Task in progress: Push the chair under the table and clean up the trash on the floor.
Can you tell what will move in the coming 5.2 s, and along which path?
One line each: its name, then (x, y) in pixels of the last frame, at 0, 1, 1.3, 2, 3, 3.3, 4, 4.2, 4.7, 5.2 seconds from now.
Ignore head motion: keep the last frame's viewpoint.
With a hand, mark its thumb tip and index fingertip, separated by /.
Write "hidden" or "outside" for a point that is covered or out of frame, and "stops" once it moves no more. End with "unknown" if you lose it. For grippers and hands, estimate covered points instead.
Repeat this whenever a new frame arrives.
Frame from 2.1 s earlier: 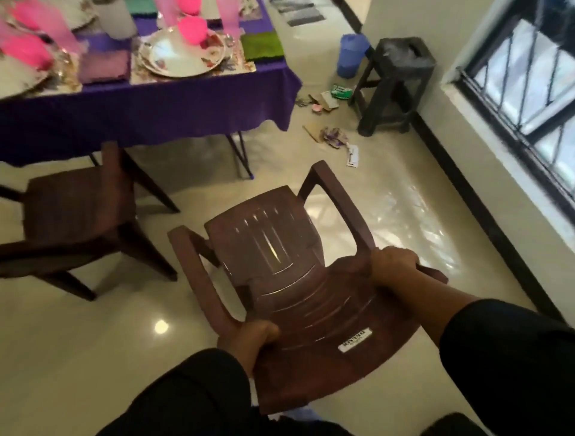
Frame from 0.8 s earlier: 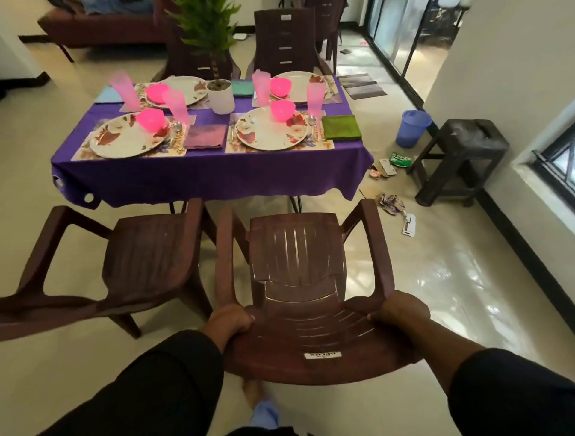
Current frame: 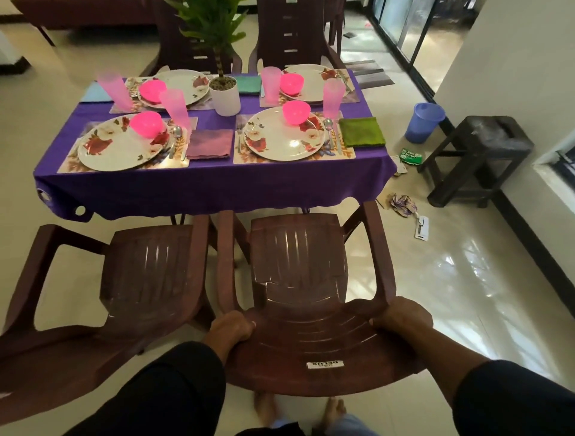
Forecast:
brown plastic armchair: (304, 301) (301, 299) (303, 299) (303, 304) (270, 252) (270, 252) (270, 252) (270, 252) hidden hidden
left hand: (253, 320)/(238, 322) (248, 315)/(232, 316) (250, 317)/(235, 318) (246, 326)/(234, 325) (443, 276)/(441, 276) (462, 257)/(469, 260) (434, 198)/(436, 198) (429, 170)/(434, 170) (417, 98)/(420, 98) (370, 45)/(370, 46)
right hand: (371, 322)/(387, 311) (368, 319)/(383, 311) (370, 320)/(386, 310) (369, 320)/(388, 318) (503, 269)/(503, 266) (514, 246)/(510, 242) (484, 170)/(484, 171) (472, 148)/(471, 149) (443, 89)/(444, 91) (387, 44)/(387, 46)

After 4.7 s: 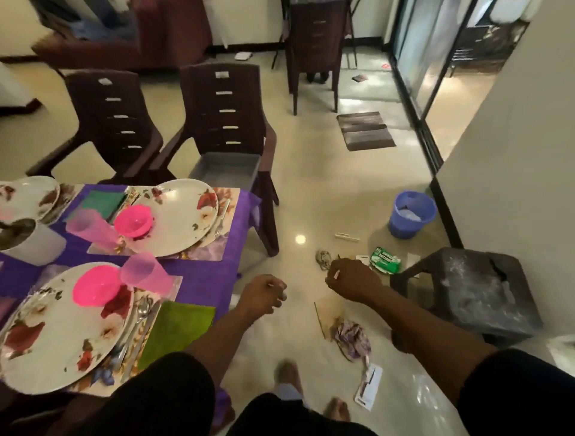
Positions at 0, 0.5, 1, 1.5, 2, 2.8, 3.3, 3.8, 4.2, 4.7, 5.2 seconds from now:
gray plastic tray: (225, 173) (225, 173) (214, 165) (223, 185) (225, 188) (218, 140) (204, 113) (257, 103) (336, 119) (410, 165) (453, 215)
left hand: (280, 290)/(284, 291) (253, 172)/(257, 172) (211, 150)/(201, 166) (209, 185)/(207, 199) (201, 188)/(201, 203) (180, 140)/(183, 145) (149, 112)/(140, 136) (190, 83)/(176, 99) (283, 92)/(270, 97) (376, 120)/(361, 116) (443, 158)/(442, 152)
right hand: (326, 280)/(331, 280) (279, 172)/(282, 174) (232, 131)/(232, 128) (227, 150)/(229, 145) (227, 149)/(233, 153) (230, 108)/(229, 99) (233, 68)/(234, 61) (309, 63)/(314, 58) (412, 99)/(426, 92) (496, 179)/(522, 181) (512, 273)/(541, 290)

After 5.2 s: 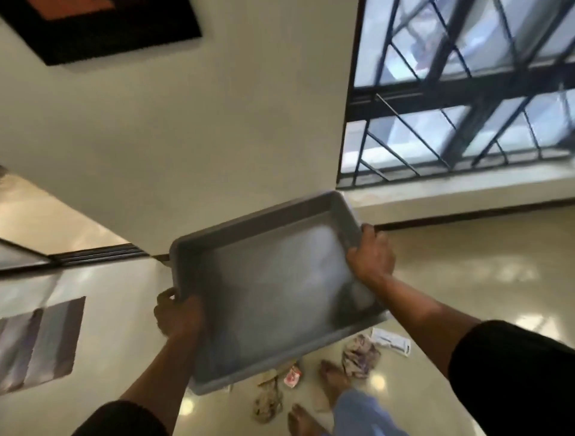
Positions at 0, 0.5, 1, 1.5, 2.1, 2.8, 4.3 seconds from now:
gray plastic tray: (277, 289) (306, 272) (303, 266) (299, 269) (305, 255) (303, 232) (303, 232)
left hand: (194, 297)/(178, 293) (240, 244)/(240, 245) (247, 232)/(243, 229) (252, 234)/(249, 237) (280, 260)/(283, 249) (292, 366)/(298, 363) (355, 394)/(357, 385)
right hand: (352, 250)/(364, 231) (360, 235)/(377, 218) (357, 229)/(372, 214) (351, 236)/(370, 222) (349, 249)/(367, 233) (383, 384)/(391, 377) (375, 416)/(380, 418)

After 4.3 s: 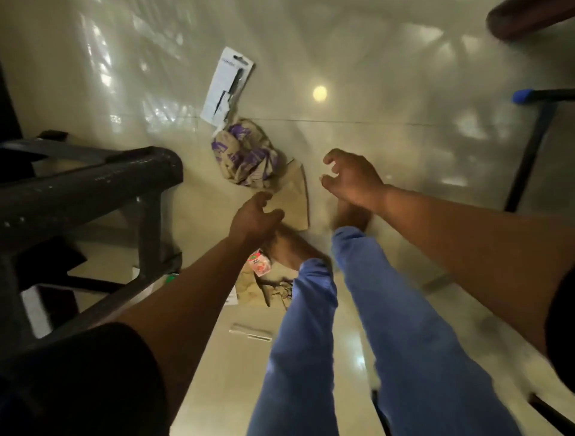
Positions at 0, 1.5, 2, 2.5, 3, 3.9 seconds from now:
crumpled paper bag with purple print: (244, 154) (271, 218) (246, 233) (236, 226) (241, 229) (233, 194)
flat brown envelope: (291, 198) hidden (291, 207) (295, 204) (300, 214) (286, 123)
left hand: (281, 211)/(273, 195) (266, 214)/(251, 180) (245, 227)/(231, 226) (221, 221)/(212, 215) (227, 224)/(217, 216) (209, 184)/(202, 173)
right hand: (321, 179)/(327, 167) (262, 185)/(258, 188) (285, 201)/(277, 166) (292, 185)/(286, 176) (300, 207)/(267, 188) (287, 118)/(282, 90)

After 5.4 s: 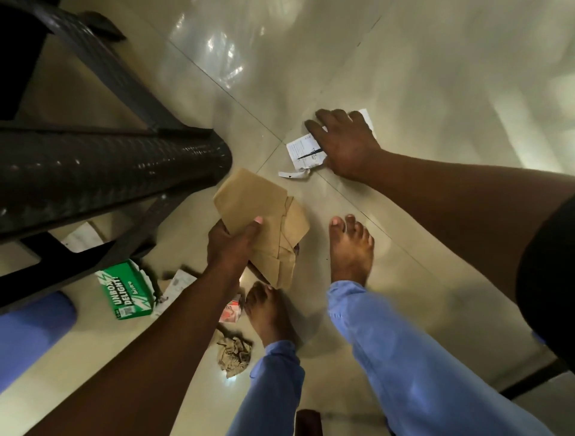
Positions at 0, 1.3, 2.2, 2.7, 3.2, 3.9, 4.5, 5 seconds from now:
crumpled paper bag with purple print: hidden hidden outside (35, 430) outside stops
flat brown envelope: (262, 223) outside outside outside outside stops
torn white Camlin pen package: (322, 144) outside outside outside hidden hidden hidden hidden
crumpled brown paper ball: (234, 353) (234, 353) (234, 353) (234, 353) (234, 353) (234, 353) (223, 350) (188, 393)
right hand: (335, 162)/(317, 125) outside outside outside outside (152, 405)/(149, 396) (205, 368)/(191, 369) (148, 433)/(142, 422)

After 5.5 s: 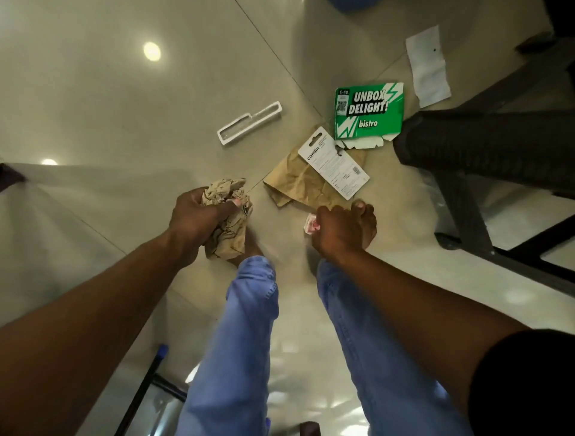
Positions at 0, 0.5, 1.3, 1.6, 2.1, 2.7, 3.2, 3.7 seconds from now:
crumpled brown paper ball: (226, 217) (237, 230) (225, 210) (196, 167) (153, 170) (159, 179) (201, 176) outside
small red and white box: (312, 225) (316, 228) (260, 205) (223, 188) (175, 195) (184, 198) (171, 123) outside
narrow white plastic blister: (250, 123) (250, 123) (250, 123) (250, 123) (232, 127) (233, 112) outside outside
left hand: (239, 202)/(233, 193) (243, 214)/(242, 211) (228, 190)/(225, 187) (229, 171)/(218, 167) (186, 183)/(168, 170) (189, 187)/(177, 179) (167, 95)/(178, 87) unknown
right hand: (313, 228)/(318, 227) (336, 239)/(338, 228) (258, 231)/(264, 217) (211, 215)/(233, 200) (255, 135)/(246, 108) (245, 131)/(252, 129) (215, 37)/(213, 59) outside

